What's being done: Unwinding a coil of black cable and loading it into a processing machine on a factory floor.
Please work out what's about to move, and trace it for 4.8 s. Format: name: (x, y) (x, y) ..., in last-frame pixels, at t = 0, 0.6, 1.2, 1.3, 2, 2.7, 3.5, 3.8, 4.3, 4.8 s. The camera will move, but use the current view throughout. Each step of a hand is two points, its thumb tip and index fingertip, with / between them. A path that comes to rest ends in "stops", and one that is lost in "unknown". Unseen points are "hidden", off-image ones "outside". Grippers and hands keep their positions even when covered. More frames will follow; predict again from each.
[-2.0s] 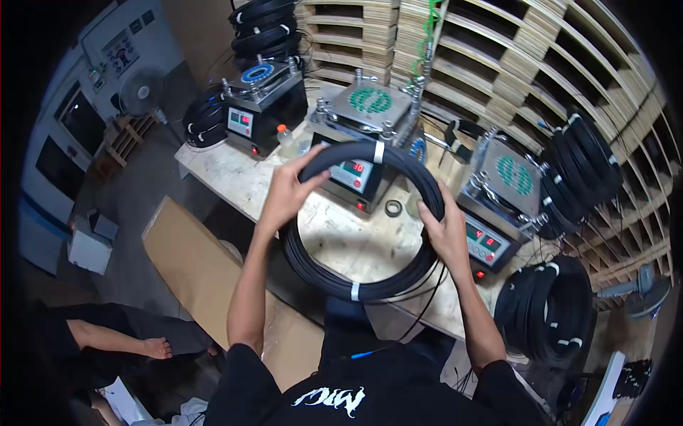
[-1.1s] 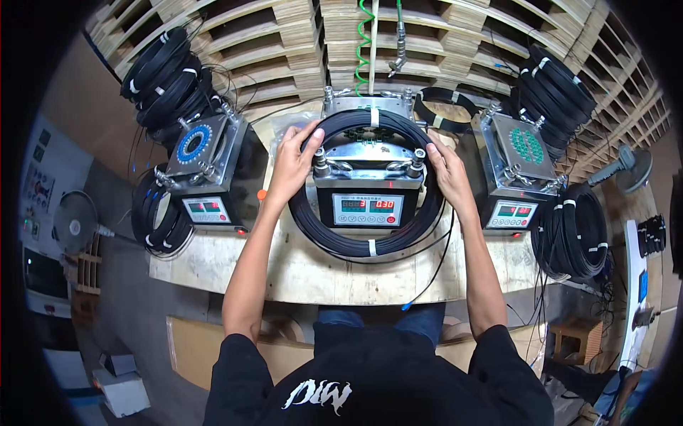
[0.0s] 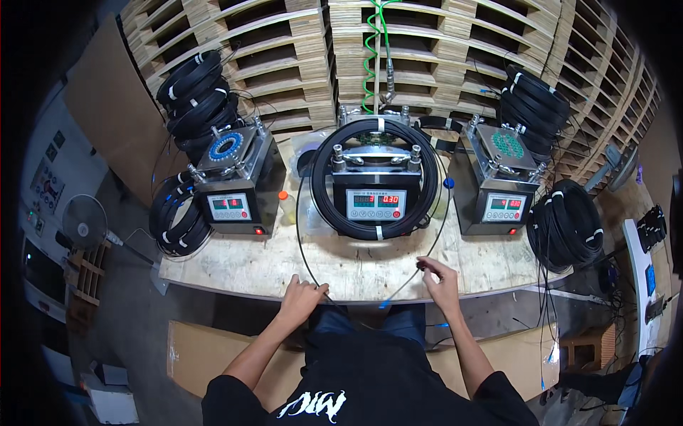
left hand: (323, 294)/(325, 287) (367, 272)/(369, 264) (362, 242)/(372, 247) (345, 231)/(363, 241) (335, 222)/(337, 236) (282, 160)/(288, 152) (359, 114)/(358, 112) (363, 120)/(364, 118) (360, 121)/(361, 119) (360, 117)/(363, 112)
right hand: (426, 270)/(420, 259) (382, 283)/(384, 250) (384, 272)/(382, 234) (386, 276)/(379, 239) (484, 199)/(488, 200) (452, 120)/(449, 106) (400, 111)/(399, 108) (395, 125)/(395, 121) (392, 119)/(392, 120) (389, 120)/(387, 119)

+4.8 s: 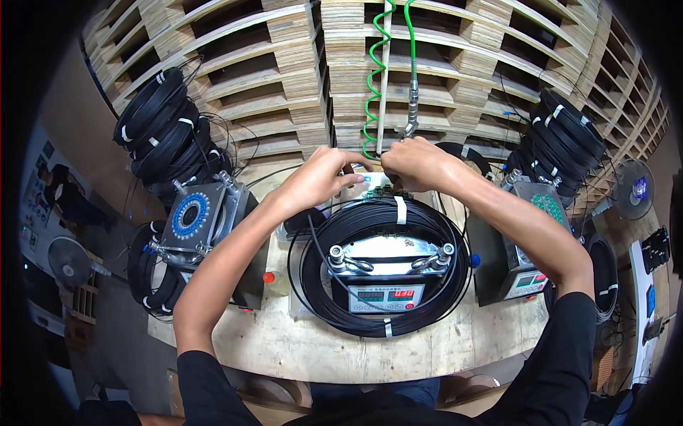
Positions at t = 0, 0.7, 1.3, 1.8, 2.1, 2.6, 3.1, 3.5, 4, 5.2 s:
left hand: (364, 180)/(367, 169) (364, 183)/(367, 175) (373, 182)/(369, 180) (375, 188)/(379, 183) (385, 187)/(376, 190) (384, 190)/(384, 179) (384, 193)/(383, 182) (376, 189)/(382, 179) (325, 144)/(350, 148) (330, 144)/(363, 156)
right hand: (404, 180)/(400, 177) (400, 189)/(403, 178) (404, 188)/(401, 180) (409, 190)/(406, 181) (404, 191)/(399, 179) (412, 189)/(398, 181) (403, 191)/(410, 182) (416, 138)/(410, 144) (422, 147)/(416, 158) (437, 150)/(432, 160)

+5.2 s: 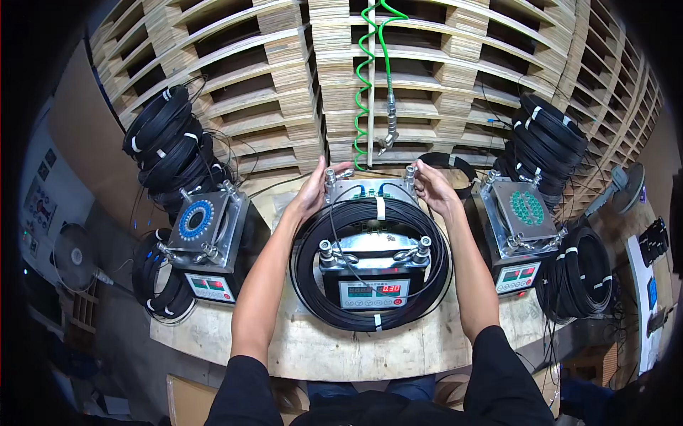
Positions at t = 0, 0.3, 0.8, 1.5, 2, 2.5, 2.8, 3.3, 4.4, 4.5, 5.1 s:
metal clamp lever: (348, 258) (348, 258) (348, 258) (348, 258) (348, 258) (348, 258) (348, 258) (348, 258) (313, 266) (313, 266) (313, 261)
metal clamp lever: (403, 256) (403, 256) (403, 256) (403, 256) (403, 256) (403, 256) (403, 256) (403, 256) (408, 258) (408, 258) (434, 261)
metal clamp lever: (343, 174) (342, 174) (344, 172) (330, 175) (322, 176) (322, 173) (327, 173) (319, 174) stops
left hand: (321, 156)/(352, 166) (321, 155)/(351, 167) (344, 155)/(358, 168) (322, 159)/(329, 163) (317, 162)/(322, 165) (319, 162)/(318, 166) (330, 163)/(326, 166) (322, 240)/(320, 223) (317, 267)/(313, 262) stops
right hand: (419, 158)/(415, 168) (420, 155)/(417, 170) (419, 162)/(416, 169) (423, 157)/(421, 168) (414, 158)/(416, 169) (416, 157)/(419, 169) (419, 158)/(421, 170) (461, 222)/(458, 219) (413, 267)/(416, 245) (413, 267)/(416, 246) (436, 255)/(440, 250)

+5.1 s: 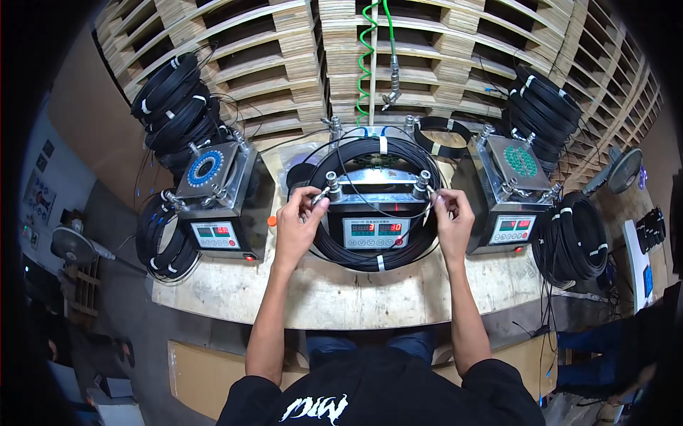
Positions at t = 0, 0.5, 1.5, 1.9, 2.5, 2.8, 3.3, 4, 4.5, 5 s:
left hand: (324, 202)/(318, 195) (321, 200)/(318, 195) (319, 198)/(320, 199) (315, 195)/(312, 205) (320, 199)/(314, 202) (320, 197)/(313, 198) (315, 143)/(313, 146) (323, 113)/(327, 121) (328, 110)/(328, 126) (313, 121)/(319, 124)
right hand: (435, 194)/(439, 191) (446, 189)/(449, 188) (441, 197)/(443, 196) (439, 195)/(444, 196) (437, 192)/(441, 197) (438, 191)/(442, 197) (436, 145)/(426, 148) (412, 114)/(408, 121) (421, 115)/(418, 123) (447, 224)/(441, 220)

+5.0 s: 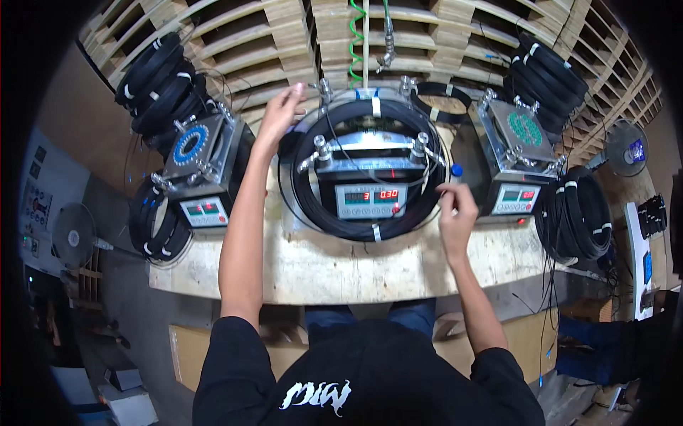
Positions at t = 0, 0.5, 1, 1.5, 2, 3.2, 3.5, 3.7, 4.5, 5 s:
left hand: (301, 86)/(308, 89) (288, 150)/(301, 145) (287, 154)/(300, 149) (290, 155)/(302, 145) (277, 128)/(295, 130) (301, 201)/(295, 196) (305, 213)/(296, 206) (319, 220)/(306, 214) (296, 212)/(289, 206) (293, 88)/(307, 96)
right hand: (448, 191)/(441, 187) (388, 249)/(393, 209) (392, 242)/(391, 208) (402, 251)/(394, 224) (464, 132)/(454, 130) (440, 191)/(448, 179) (439, 194)/(446, 182) (438, 202)/(444, 193) (448, 195)/(450, 183) (435, 74)/(418, 82)

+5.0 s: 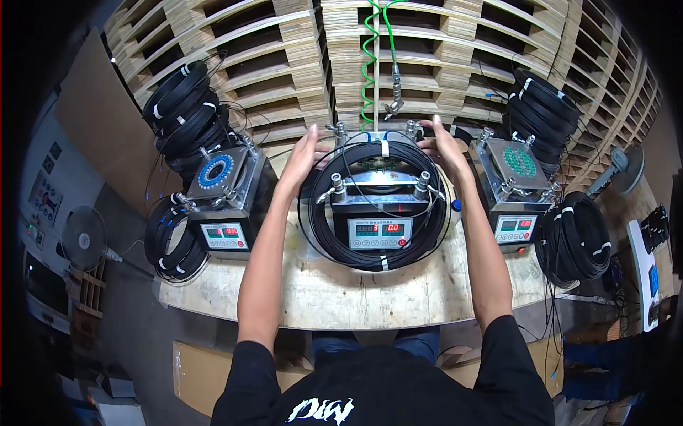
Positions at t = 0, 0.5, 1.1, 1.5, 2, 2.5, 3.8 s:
left hand: (313, 127)/(324, 135) (328, 128)/(333, 127) (338, 118)/(332, 121) (333, 123)/(329, 127) (328, 120)/(330, 124) (317, 123)/(325, 128) (325, 126)/(335, 135)

